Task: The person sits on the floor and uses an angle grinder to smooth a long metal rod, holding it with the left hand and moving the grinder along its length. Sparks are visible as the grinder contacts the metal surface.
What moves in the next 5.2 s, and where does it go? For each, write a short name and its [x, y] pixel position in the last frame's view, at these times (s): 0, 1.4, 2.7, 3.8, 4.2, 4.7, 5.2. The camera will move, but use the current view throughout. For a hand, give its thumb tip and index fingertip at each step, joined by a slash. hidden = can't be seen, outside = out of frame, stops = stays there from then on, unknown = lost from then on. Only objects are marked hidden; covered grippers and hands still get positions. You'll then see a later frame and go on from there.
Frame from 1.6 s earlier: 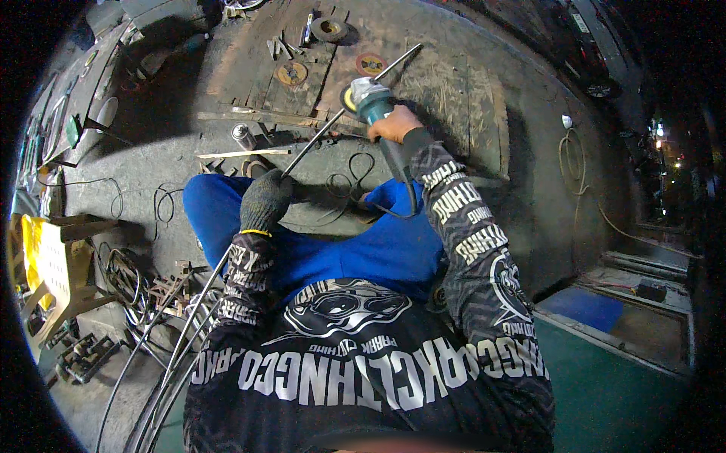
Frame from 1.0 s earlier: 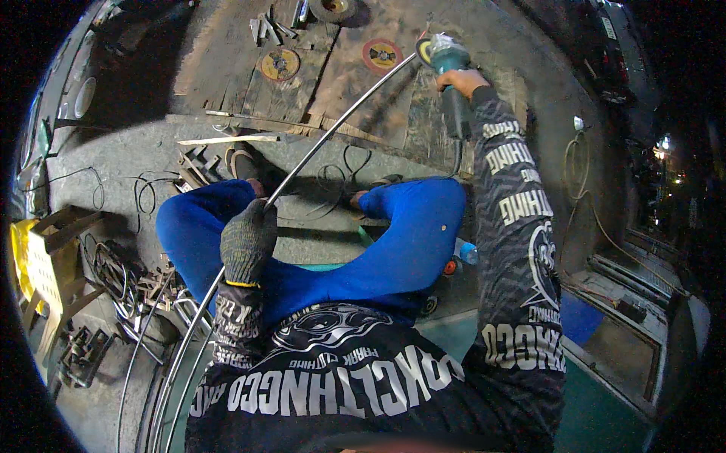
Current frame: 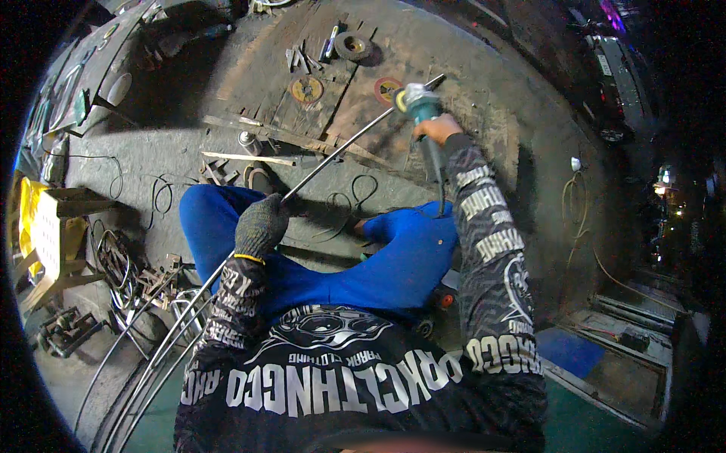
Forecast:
teal angle grinder: [427, 118] [425, 119] [441, 132] [366, 170] [405, 152] [447, 120] [474, 98]
long metal rod: [293, 191] [296, 189] [294, 188] [310, 177] [308, 187] [305, 193] [302, 200]
left hand: [285, 205]/[280, 204] [288, 202]/[281, 202] [292, 202]/[286, 206] [303, 198]/[300, 193] [302, 202]/[295, 200] [299, 205]/[291, 210] [296, 212]/[291, 207]
right hand: [414, 138]/[428, 130] [411, 142]/[416, 136] [433, 136]/[436, 137] [358, 198]/[379, 169] [393, 177]/[415, 161] [432, 137]/[438, 135] [462, 106]/[460, 107]

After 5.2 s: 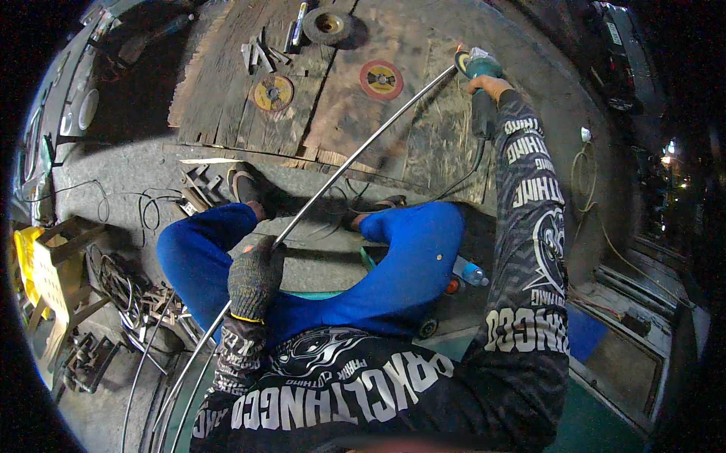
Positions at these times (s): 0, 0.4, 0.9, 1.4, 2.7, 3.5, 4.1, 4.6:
teal angle grinder: [483, 82] [478, 83] [431, 124] [381, 166] [474, 81] [448, 105] [370, 168] [388, 137]
long metal rod: [287, 231] [299, 234] [306, 223] [302, 209] [291, 222] [288, 226] [293, 188] [285, 191]
left hand: [282, 248]/[276, 240] [292, 254]/[286, 253] [303, 240]/[298, 235] [297, 226]/[292, 225] [282, 244]/[277, 240] [285, 240]/[278, 234] [282, 217]/[275, 214] [279, 213]/[271, 208]
right hand: [469, 91]/[466, 91] [462, 106]/[460, 100] [425, 145]/[439, 134] [373, 197]/[392, 172] [466, 99]/[461, 101] [432, 132]/[444, 125] [357, 204]/[378, 178] [378, 174]/[398, 159]

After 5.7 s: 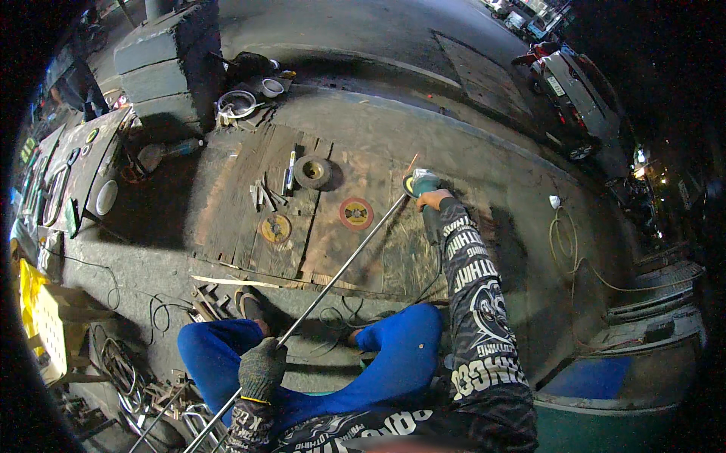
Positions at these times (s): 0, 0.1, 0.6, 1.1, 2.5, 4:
teal angle grinder: [427, 190] [422, 189] [396, 222] [348, 279] [422, 190] [351, 282]
long metal rod: [289, 332] [287, 332] [283, 332] [286, 319] [286, 333] [287, 314]
left hand: [282, 349]/[275, 349] [281, 350]/[274, 350] [279, 346]/[273, 345] [282, 341]/[277, 336] [281, 350]/[273, 350] [283, 338]/[275, 334]
right hand: [417, 211]/[415, 208] [413, 211]/[411, 207] [389, 250]/[394, 237] [345, 308]/[364, 285] [412, 206]/[412, 208] [347, 312]/[367, 283]

